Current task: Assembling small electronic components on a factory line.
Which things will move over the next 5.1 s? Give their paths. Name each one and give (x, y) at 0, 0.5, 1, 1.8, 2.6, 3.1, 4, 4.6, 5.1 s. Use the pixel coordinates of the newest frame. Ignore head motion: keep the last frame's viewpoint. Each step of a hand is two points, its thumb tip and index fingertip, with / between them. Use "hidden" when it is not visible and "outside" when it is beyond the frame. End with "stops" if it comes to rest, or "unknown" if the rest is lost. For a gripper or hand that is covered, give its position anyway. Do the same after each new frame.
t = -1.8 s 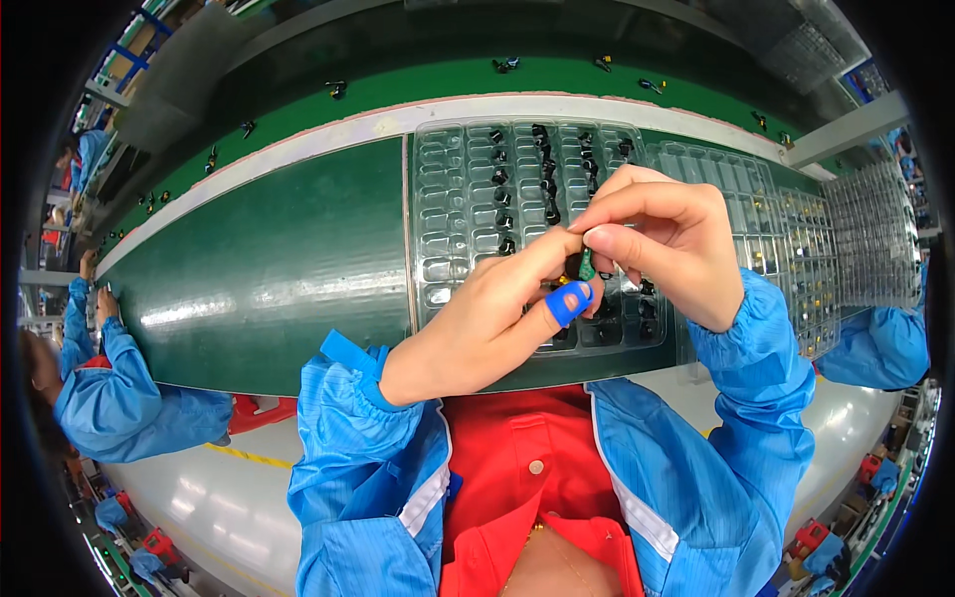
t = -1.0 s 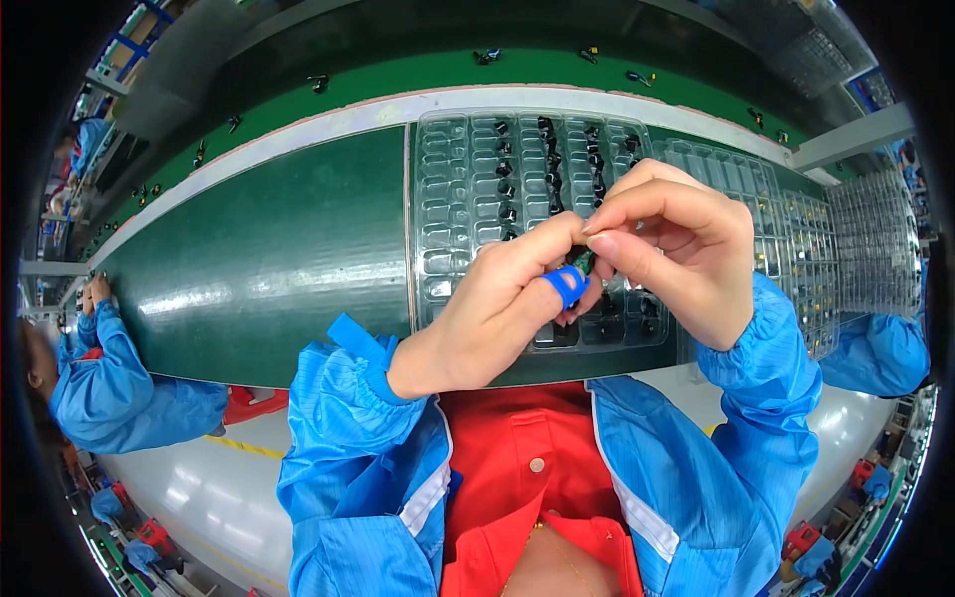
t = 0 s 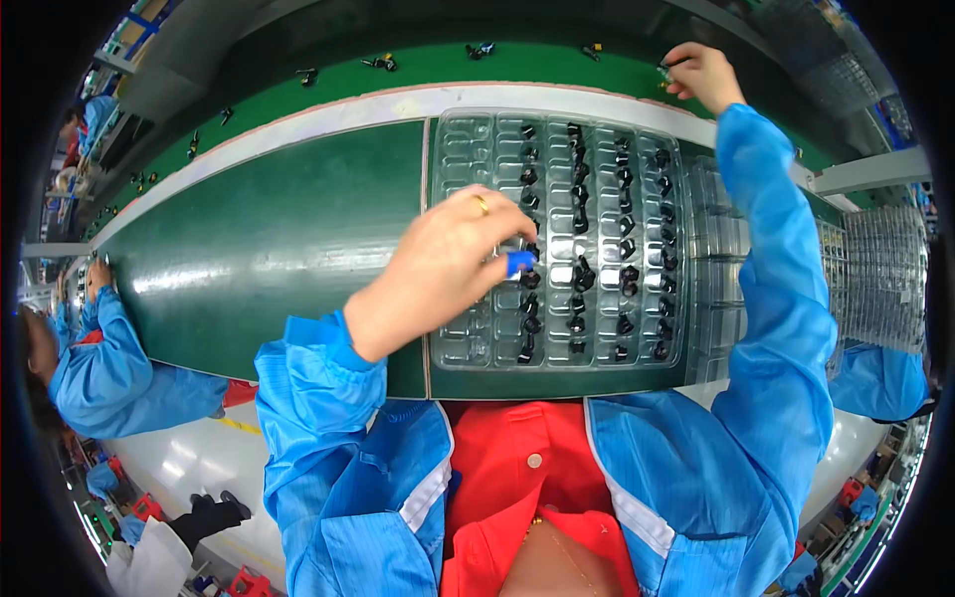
small green circuit board with battery: (666, 75) (732, 249) (657, 382) (651, 341) (643, 334) (644, 324) (645, 308) stops
black earbud shell: (531, 254) (531, 228) (613, 320) (606, 315) (610, 323) (610, 310) (620, 305) (624, 311) (629, 305)
left hand: (513, 247)/(527, 226) (526, 240)/(537, 222) (627, 349)/(639, 313) (615, 334)/(610, 313) (614, 337)/(627, 298) (629, 344)/(622, 327) (599, 327)/(628, 296) (624, 338)/(637, 301) (642, 329)/(645, 306)
right hand: (675, 73)/(670, 63) (726, 238)/(714, 217) (657, 384)/(668, 377) (640, 341)/(653, 339) (644, 361)/(648, 340) (641, 339)/(640, 325) (646, 316)/(643, 289) (649, 307)/(645, 293) (656, 301)/(655, 282)

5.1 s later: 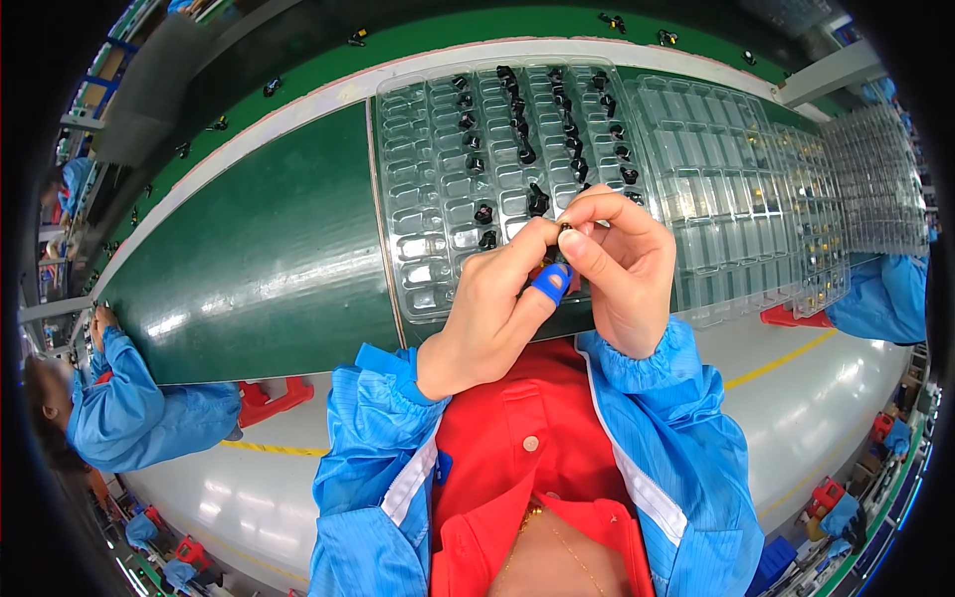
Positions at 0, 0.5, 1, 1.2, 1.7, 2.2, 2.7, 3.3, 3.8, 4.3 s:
small green circuit board with battery: (563, 251) (398, 23) (364, 53) stops
black earbud shell: (557, 251) (398, 23) (364, 53) stops
small green circuit board with battery: hidden hidden hidden (778, 199) (761, 241) (585, 287) (549, 292) (554, 281) (556, 278) (548, 266)
black earbud shell: hidden hidden hidden hidden (491, 259) (532, 274) (541, 266) (538, 264) (541, 262) (547, 279)
left hand: (565, 274)/(566, 248) (392, 38)/(391, 21) (411, 81)/(419, 58) (462, 174)/(474, 150) (474, 252)/(486, 233) (531, 288)/(549, 254) (546, 288)/(540, 222) (537, 281)/(512, 216) (539, 278)/(511, 212) (526, 277)/(512, 227)
right hand: (568, 239)/(565, 218) (691, 304)/(690, 287) (782, 201)/(784, 195) (783, 192)/(783, 188) (772, 238)/(765, 217) (595, 302)/(593, 280) (559, 312)/(563, 306) (562, 297)/(571, 288) (555, 291)/(574, 285) (550, 286)/(572, 250)

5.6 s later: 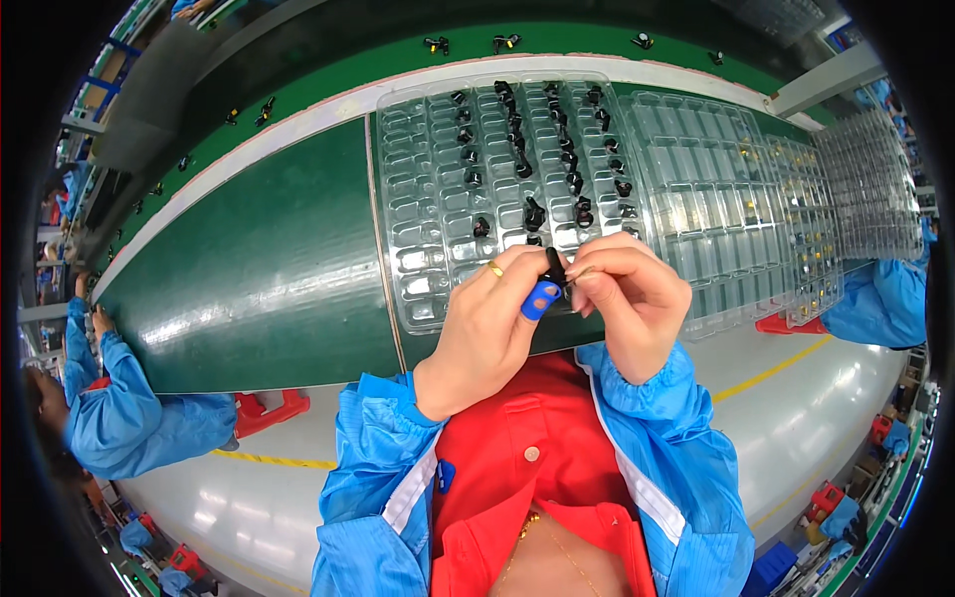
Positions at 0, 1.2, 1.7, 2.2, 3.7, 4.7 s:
small green circuit board with battery: (566, 278) (556, 275) (587, 259) (597, 261) (594, 245) (582, 241)
black earbud shell: (555, 269) (550, 276) (583, 260) (591, 257) (589, 255) (577, 250)
left hand: (544, 291)/(549, 266) (556, 300)/(556, 268) (563, 290)/(573, 265) (583, 287)/(588, 259) (586, 301)/(571, 272) (577, 296)/(570, 257)
right hand: (580, 276)/(574, 270) (562, 267)/(561, 251) (571, 254)/(566, 235) (588, 248)/(576, 235) (602, 280)/(605, 262) (604, 282)/(592, 262)

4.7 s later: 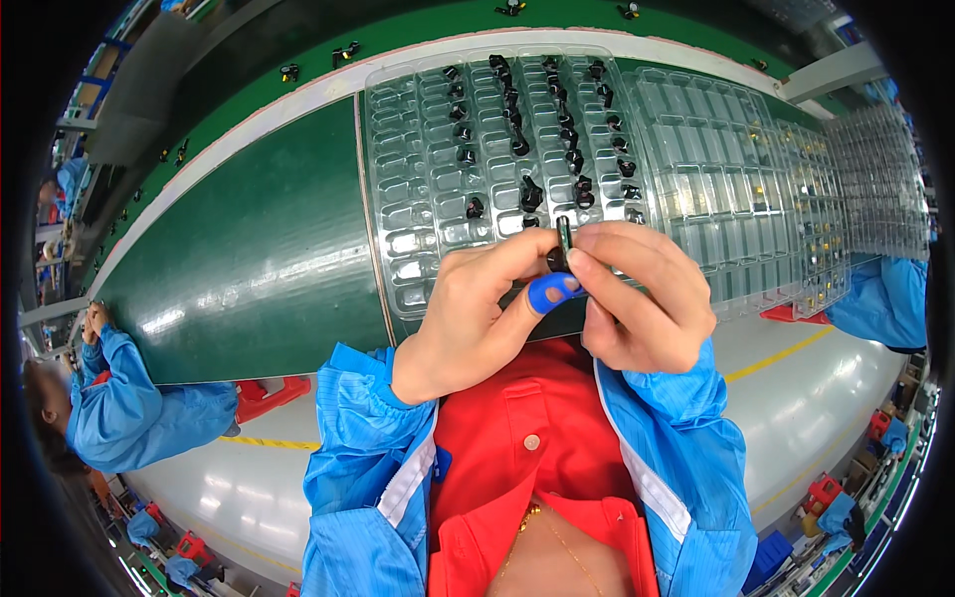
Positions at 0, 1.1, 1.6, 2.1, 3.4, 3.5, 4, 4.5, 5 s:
small green circuit board with battery: (566, 242) (328, 41) (221, 113) stops
black earbud shell: (560, 252) (328, 41) (221, 113) stops
small green circuit board with battery: hidden hidden (778, 187) (785, 193) (575, 275) (569, 278) (553, 271) (542, 278) (541, 280)
black earbud shell: (466, 155) (466, 155) (466, 155) (422, 155) (517, 252) (519, 249) (540, 258) (535, 279) (530, 272)
left hand: (568, 288)/(561, 244) (337, 43)/(322, 35) (441, 138)/(456, 117) (426, 159)/(427, 151) (518, 280)/(510, 236) (520, 277)/(509, 231) (532, 278)/(531, 246) (510, 275)/(521, 262) (518, 286)/(534, 267)
right hand: (598, 273)/(584, 253) (765, 197)/(768, 188) (769, 193)/(770, 189) (791, 188)/(788, 186) (588, 278)/(583, 257) (585, 282)/(586, 260) (559, 294)/(569, 276) (536, 301)/(540, 240) (542, 301)/(540, 280)

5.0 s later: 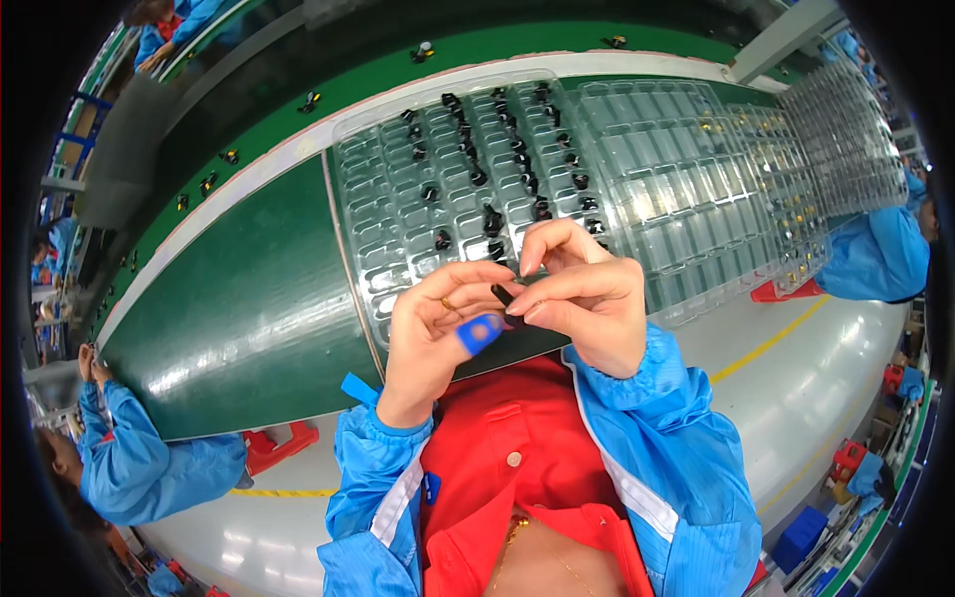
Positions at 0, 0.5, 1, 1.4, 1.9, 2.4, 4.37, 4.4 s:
small green circuit board with battery: (515, 303) (527, 283) (537, 273) (539, 274) (540, 295) (314, 103) (224, 148) (224, 148)
black earbud shell: (506, 298) (521, 283) (527, 275) (531, 277) (531, 293) (312, 105) (224, 148) (224, 148)
left hand: (496, 313)/(508, 292) (516, 301)/(514, 287) (499, 297)/(511, 268) (504, 301)/(515, 267) (525, 314)/(522, 277) (290, 132)/(304, 113) (525, 309)/(531, 263) (527, 310)/(533, 264)
right hand: (518, 323)/(511, 303) (537, 290)/(527, 290) (532, 283)/(526, 246) (528, 277)/(521, 252) (527, 283)/(522, 263) (604, 310)/(603, 289) (590, 290)/(578, 280) (575, 296)/(563, 285)

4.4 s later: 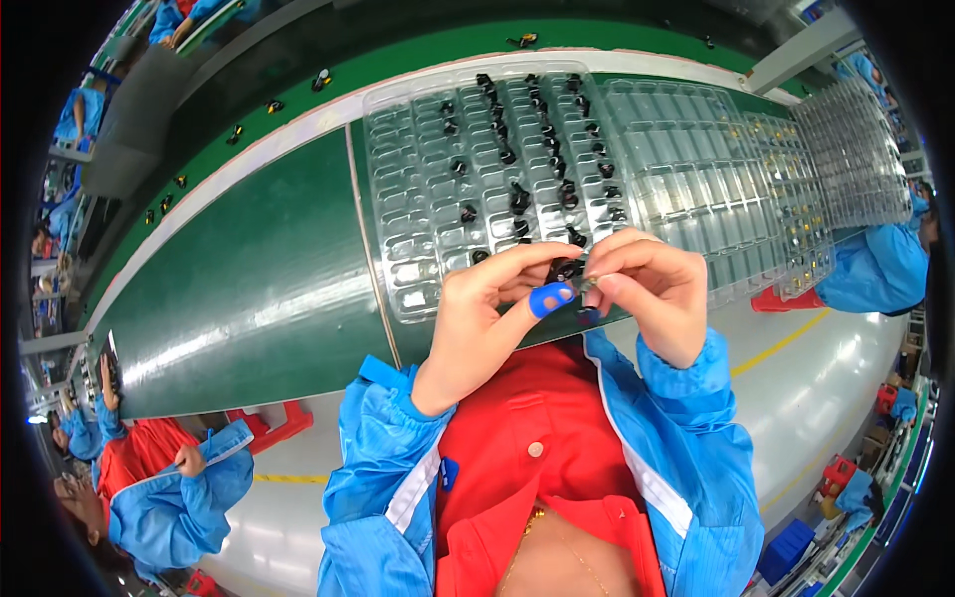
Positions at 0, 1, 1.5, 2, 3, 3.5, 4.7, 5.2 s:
small green circuit board with battery: (586, 284) (527, 281) (549, 281) (543, 275) (525, 256) (520, 278) (499, 284) (359, 253)
black earbud shell: (566, 270) (519, 262) (538, 285) (540, 283) (520, 258) (511, 271) (496, 277) (359, 253)
left hand: (560, 295)/(567, 249) (516, 279)/(493, 235) (515, 288)/(514, 259) (528, 271)/(541, 236) (515, 285)/(518, 257) (496, 283)/(492, 257) (495, 305)/(491, 271) (345, 266)/(360, 240)
right hand: (608, 283)/(597, 272) (543, 302)/(543, 287) (542, 304)/(541, 275) (547, 270)/(540, 264) (532, 251)/(529, 258) (529, 259)/(528, 235) (496, 280)/(490, 260) (557, 348)/(545, 307)

